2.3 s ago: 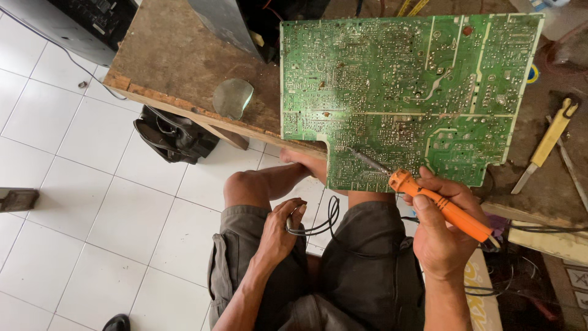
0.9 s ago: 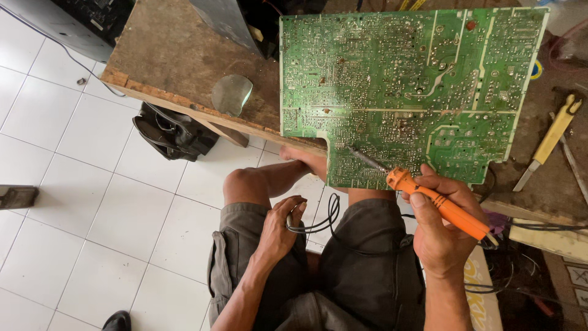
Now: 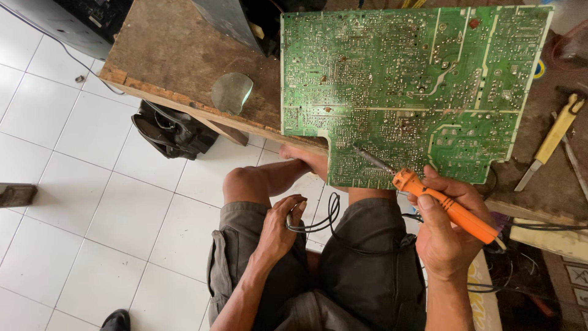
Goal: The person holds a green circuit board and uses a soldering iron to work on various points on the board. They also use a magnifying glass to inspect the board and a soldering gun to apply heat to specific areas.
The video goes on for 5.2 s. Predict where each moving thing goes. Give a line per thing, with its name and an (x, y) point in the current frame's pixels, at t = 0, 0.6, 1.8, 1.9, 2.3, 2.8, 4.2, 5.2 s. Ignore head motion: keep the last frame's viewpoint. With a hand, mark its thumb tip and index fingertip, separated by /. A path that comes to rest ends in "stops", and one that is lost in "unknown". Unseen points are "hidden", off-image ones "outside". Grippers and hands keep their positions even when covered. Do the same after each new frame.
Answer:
orange soldering iron: (428, 196) (423, 195) outside outside outside outside outside hidden
gray test probe with lead: (289, 219) (290, 219) (292, 217) (293, 215) (295, 215) (276, 226) (309, 233) (331, 236)
left hand: (305, 210)/(307, 208) (305, 209)/(306, 208) (308, 212)/(309, 206) (310, 211)/(311, 206) (310, 213)/(311, 208) (290, 215)/(297, 210) (315, 238)/(324, 225) (259, 99)/(216, 79)
right hand: (428, 204)/(433, 189) (421, 201)/(426, 188) outside outside outside outside (393, 259)/(409, 243) (340, 250)/(346, 246)

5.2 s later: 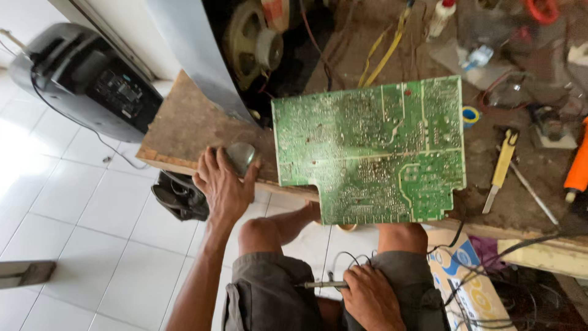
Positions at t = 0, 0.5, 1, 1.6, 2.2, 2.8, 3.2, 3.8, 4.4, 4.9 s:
round magnifying lens: (239, 159) (241, 161) (341, 223) (340, 220) (343, 221) (356, 235) (358, 235) (354, 234) (344, 234) (344, 234)
left hand: (257, 168)/(223, 155) (254, 171)/(232, 155) (353, 242)/(332, 204) (352, 238)/(331, 202) (356, 239)/(333, 203) (371, 251)/(349, 213) (371, 253)/(350, 213) (367, 251)/(345, 213) (358, 251)/(335, 213) (358, 250)/(335, 213)
right hand: (345, 298)/(350, 292) (341, 298)/(345, 294) (344, 299)/(347, 293) (345, 299)/(346, 293) (345, 298)/(348, 294) (338, 284)/(327, 258) (336, 283)/(329, 259) (341, 287)/(331, 260) (342, 290)/(343, 278) (344, 291)/(342, 278)

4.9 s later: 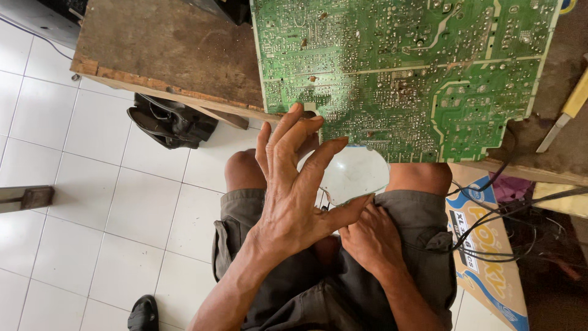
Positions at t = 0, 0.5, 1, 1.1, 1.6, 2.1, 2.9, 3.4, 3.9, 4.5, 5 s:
round magnifying lens: (355, 175) (355, 174) (357, 175) (357, 175) (356, 176) (345, 173) (213, 47) stops
gray test probe with lead: hidden hidden hidden hidden hidden hidden (333, 205) (321, 222) (322, 236) (434, 218) (403, 209)
black test probe with lead: hidden hidden hidden hidden hidden hidden hidden hidden (316, 240) (241, 278) (296, 184)
left hand: (372, 196)/(344, 147) (373, 197)/(345, 147) (374, 197)/(347, 146) (374, 197)/(347, 146) (371, 201)/(344, 149) (360, 191)/(330, 142) (243, 74)/(182, 39) (324, 225)/(323, 199) (324, 238)/(334, 207) (267, 269)/(285, 258) (239, 188)/(287, 168)
right hand: (345, 226)/(345, 212) (346, 226)/(347, 219) (345, 225)/(346, 218) (345, 225)/(345, 217) (345, 226)/(344, 217) (346, 228)/(347, 220) (341, 219)/(354, 221) (326, 243)/(333, 255) (349, 232)/(349, 197) (410, 200)/(418, 193) (377, 193)/(373, 177)

